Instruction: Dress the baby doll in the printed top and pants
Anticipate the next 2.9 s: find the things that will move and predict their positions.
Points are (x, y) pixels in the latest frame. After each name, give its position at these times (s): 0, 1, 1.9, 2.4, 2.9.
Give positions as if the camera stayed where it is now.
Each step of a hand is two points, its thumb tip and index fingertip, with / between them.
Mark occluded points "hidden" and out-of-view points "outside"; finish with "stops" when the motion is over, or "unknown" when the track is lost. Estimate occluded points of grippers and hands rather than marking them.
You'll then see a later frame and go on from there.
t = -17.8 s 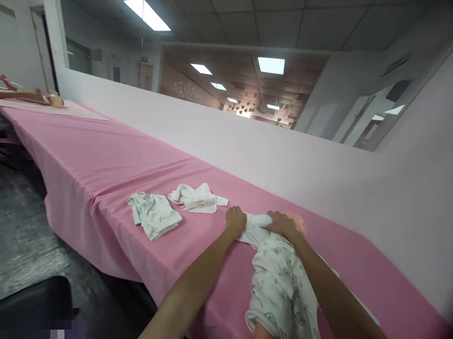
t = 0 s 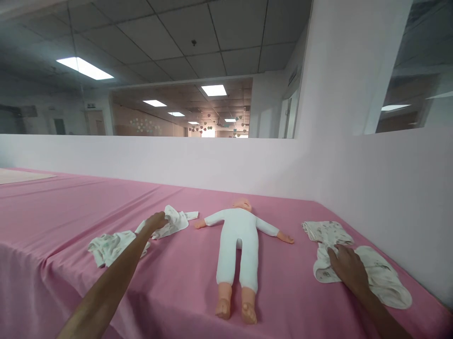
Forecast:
white baby top with pale print: (170, 222) (185, 258) (228, 232) (223, 241) (234, 254)
left hand: (167, 219)/(165, 220) (196, 203)/(196, 203) (201, 185)/(194, 185) (186, 195)/(184, 187) (219, 215)/(219, 220)

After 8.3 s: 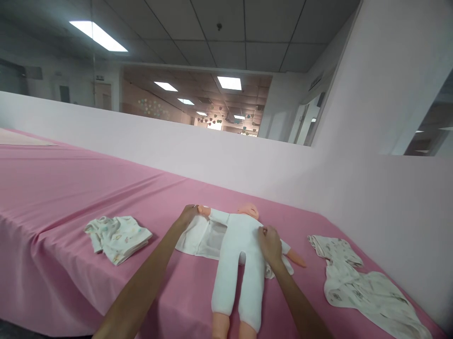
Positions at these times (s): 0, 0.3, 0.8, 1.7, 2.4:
left hand: (203, 209)/(204, 212) (203, 206)/(203, 208) (227, 214)/(226, 216) (198, 234)/(197, 230) (187, 223)/(195, 217)
right hand: (261, 226)/(258, 228) (215, 226)/(212, 212) (209, 238)/(207, 234) (277, 252)/(272, 248) (265, 238)/(260, 237)

